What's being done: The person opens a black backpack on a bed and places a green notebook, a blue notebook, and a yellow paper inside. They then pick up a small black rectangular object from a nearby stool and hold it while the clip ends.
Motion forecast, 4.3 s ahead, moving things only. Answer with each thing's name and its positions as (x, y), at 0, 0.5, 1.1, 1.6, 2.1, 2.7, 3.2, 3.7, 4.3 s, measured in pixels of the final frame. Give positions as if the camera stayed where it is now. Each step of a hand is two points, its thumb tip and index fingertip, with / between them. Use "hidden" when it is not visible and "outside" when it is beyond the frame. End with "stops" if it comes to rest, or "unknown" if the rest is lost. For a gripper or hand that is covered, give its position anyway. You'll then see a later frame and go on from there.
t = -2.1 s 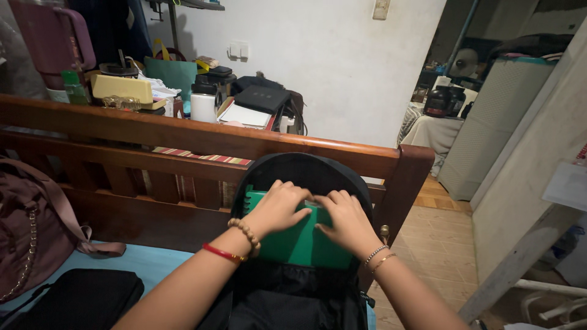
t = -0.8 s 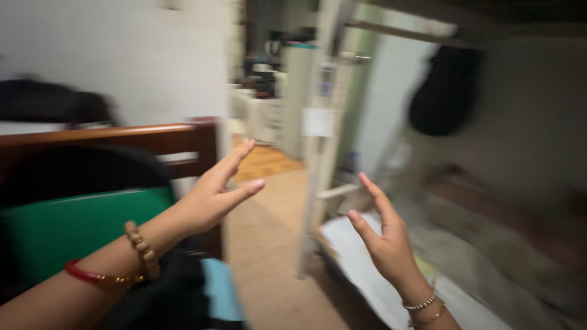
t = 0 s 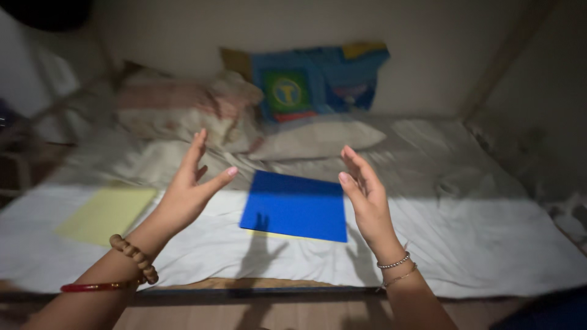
blue notebook: (295, 205) (295, 205) (300, 211) (303, 205) (306, 215) (232, 205) outside hidden hidden
left hand: (231, 173)/(201, 131) (260, 205)/(240, 192) (261, 228)/(243, 222) (269, 209)/(265, 210) (276, 227)/(262, 216) (162, 230)/(177, 225) outside unknown
right hand: (342, 176)/(345, 150) (340, 212)/(349, 203) (328, 237)/(360, 229) (337, 234)/(359, 241) (325, 227)/(323, 225) (272, 211)/(267, 205) (75, 235)/(67, 222) unknown

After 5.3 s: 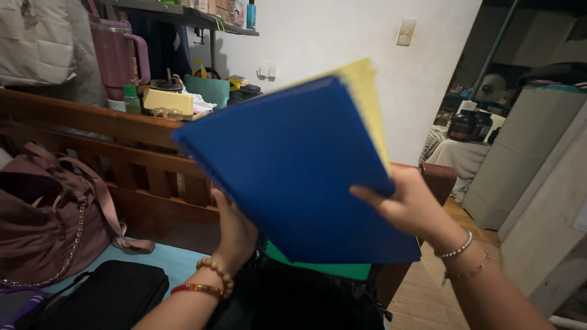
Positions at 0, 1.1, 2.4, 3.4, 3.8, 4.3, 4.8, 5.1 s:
green spiral notebook: (321, 269) (321, 269) (324, 249) (315, 253) (314, 250) (316, 247) (318, 244) (315, 236)
blue notebook: (298, 179) (346, 153) (349, 136) (306, 186) (301, 184) (316, 217) (301, 205) (310, 208)
left hand: (214, 188)/(251, 179) (286, 166)/(277, 158) (331, 237)/(318, 219) (311, 245)/(318, 233) (298, 237)/(294, 228) (300, 232)/(297, 226) (303, 233)/(300, 225) (305, 225)/(306, 198)
right hand: (354, 193)/(354, 190) (394, 165)/(405, 137) (388, 129)/(398, 97) (351, 198)/(358, 179) (338, 193)/(346, 172) (347, 247)/(342, 247) (319, 207)/(324, 200) (319, 212)/(323, 215)

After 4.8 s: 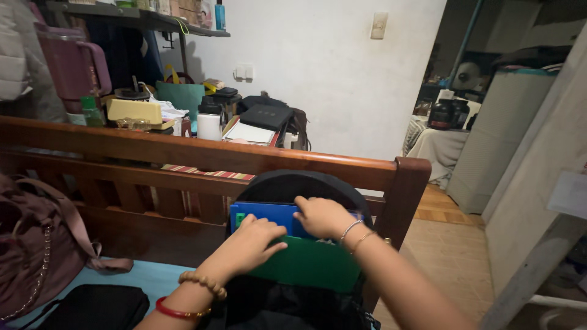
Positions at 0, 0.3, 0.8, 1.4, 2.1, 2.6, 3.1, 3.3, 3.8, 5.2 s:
green spiral notebook: (301, 260) (296, 253) (298, 239) (278, 235) stops
blue notebook: (280, 218) (290, 221) (301, 208) (269, 208) stops
left hand: (285, 248)/(281, 239) (286, 239)/(285, 209) (287, 245)/(283, 195) (434, 238)/(433, 183) outside outside outside outside outside (404, 156)/(386, 155)
right hand: (300, 217)/(305, 207) (301, 221)/(306, 224) (306, 243)/(322, 205) (480, 240)/(484, 218) unknown

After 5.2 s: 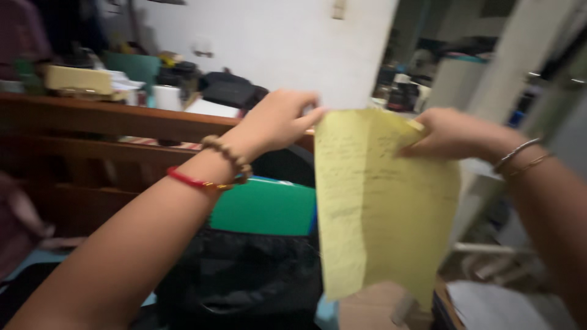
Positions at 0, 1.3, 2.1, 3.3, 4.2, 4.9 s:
green spiral notebook: (264, 209) (252, 205) (248, 214) (248, 220) (245, 220) (242, 222)
blue notebook: (314, 220) (210, 175) (211, 185) (210, 192) (212, 198) (206, 196)
yellow handwritten paper sheet: (383, 202) (271, 121) (258, 152) (251, 149) (261, 170) (269, 164)
left hand: (322, 117)/(313, 118) (259, 188)/(252, 183) (257, 204)/(257, 194) (254, 210)/(255, 202) (251, 211)/(251, 206) (249, 211)/(247, 204)
right hand: (399, 154)/(407, 149) (300, 115)/(310, 116) (277, 155)/(277, 142) (265, 194)/(249, 185) (238, 212)/(228, 211) (261, 207)/(247, 201)

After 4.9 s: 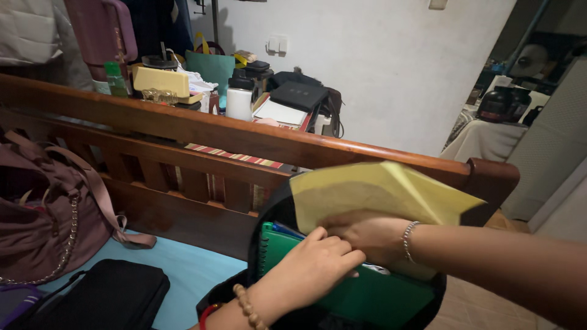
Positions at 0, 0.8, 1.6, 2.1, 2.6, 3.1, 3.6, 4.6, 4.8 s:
green spiral notebook: (347, 291) (343, 290) (365, 301) (362, 303) (353, 298) (344, 292) (347, 288) (353, 256) (353, 255)
blue notebook: (288, 230) (287, 230) (294, 240) (295, 240) (290, 237) (282, 229) (287, 226) (357, 226) (356, 220)
yellow handwritten paper sheet: (376, 204) (365, 206) (346, 223) (358, 231) (356, 221) (336, 218) (342, 222) (373, 224) (371, 220)
left hand: (355, 274)/(353, 264) (355, 276)/(352, 266) (364, 287)/(368, 283) (366, 285)/(366, 282) (360, 284)/(364, 274) (355, 278)/(358, 262) (358, 272)/(357, 254) (336, 237)/(322, 208) (337, 233)/(320, 198)
right hand: (358, 256)/(337, 243) (368, 237)/(334, 222) (327, 276)/(309, 258) (333, 279)/(314, 259) (335, 282)/(314, 260) (378, 254)/(354, 238) (387, 264)/(367, 253) (420, 240)/(419, 245) (417, 232)/(420, 241)

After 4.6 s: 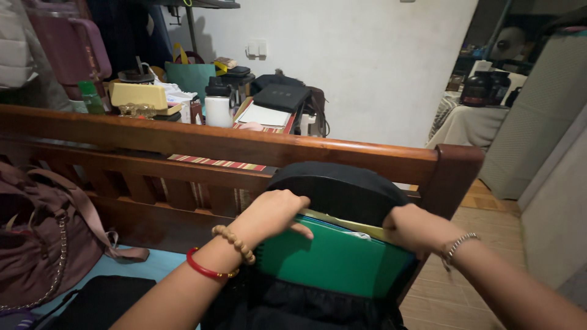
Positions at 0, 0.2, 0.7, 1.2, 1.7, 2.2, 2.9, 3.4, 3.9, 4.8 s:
yellow handwritten paper sheet: (347, 224) (344, 220) (342, 211) (342, 211) (342, 211) (342, 211) hidden hidden hidden hidden
left hand: (311, 240)/(296, 213) (311, 235)/(294, 203) (207, 178)/(269, 157) (216, 194)/(274, 184) (241, 187)/(312, 149) outside/(300, 196) unknown
right hand: (392, 234)/(392, 239) (388, 227)/(392, 235) (503, 203)/(423, 177) (490, 238)/(418, 216) outside/(503, 162) outside/(547, 129) unknown

